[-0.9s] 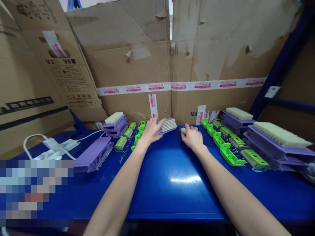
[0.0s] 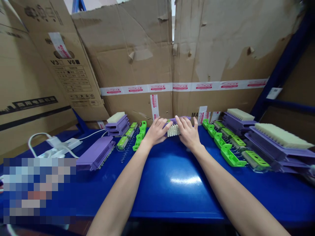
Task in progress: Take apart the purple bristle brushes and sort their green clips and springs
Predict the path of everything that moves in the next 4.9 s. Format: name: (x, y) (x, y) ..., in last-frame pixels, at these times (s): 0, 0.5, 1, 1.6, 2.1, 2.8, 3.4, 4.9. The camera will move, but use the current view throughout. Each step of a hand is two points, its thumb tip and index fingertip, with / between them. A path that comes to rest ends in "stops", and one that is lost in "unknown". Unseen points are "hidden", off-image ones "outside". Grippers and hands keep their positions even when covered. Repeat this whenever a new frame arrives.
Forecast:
purple bristle brush: (173, 127) (174, 125) (174, 126) (178, 121) (172, 127) (173, 123) (164, 119) (171, 127)
green plastic clip: (169, 121) (169, 121) (168, 120) (160, 125) (161, 134) (159, 134) stops
metal coil spring: hidden hidden hidden hidden hidden hidden (184, 125) (195, 122)
left hand: (166, 133)/(173, 123) (166, 132)/(171, 119) (166, 133)/(170, 121) (166, 129)/(160, 116) (166, 138)/(162, 122) (170, 132)/(162, 119) (166, 119)/(153, 114) (183, 133)/(171, 129)
right hand: (182, 130)/(176, 116) (182, 130)/(177, 115) (182, 131)/(176, 116) (185, 128)/(185, 113) (182, 131)/(176, 116) (177, 132)/(187, 112) (184, 130)/(190, 121) (191, 123)/(197, 116)

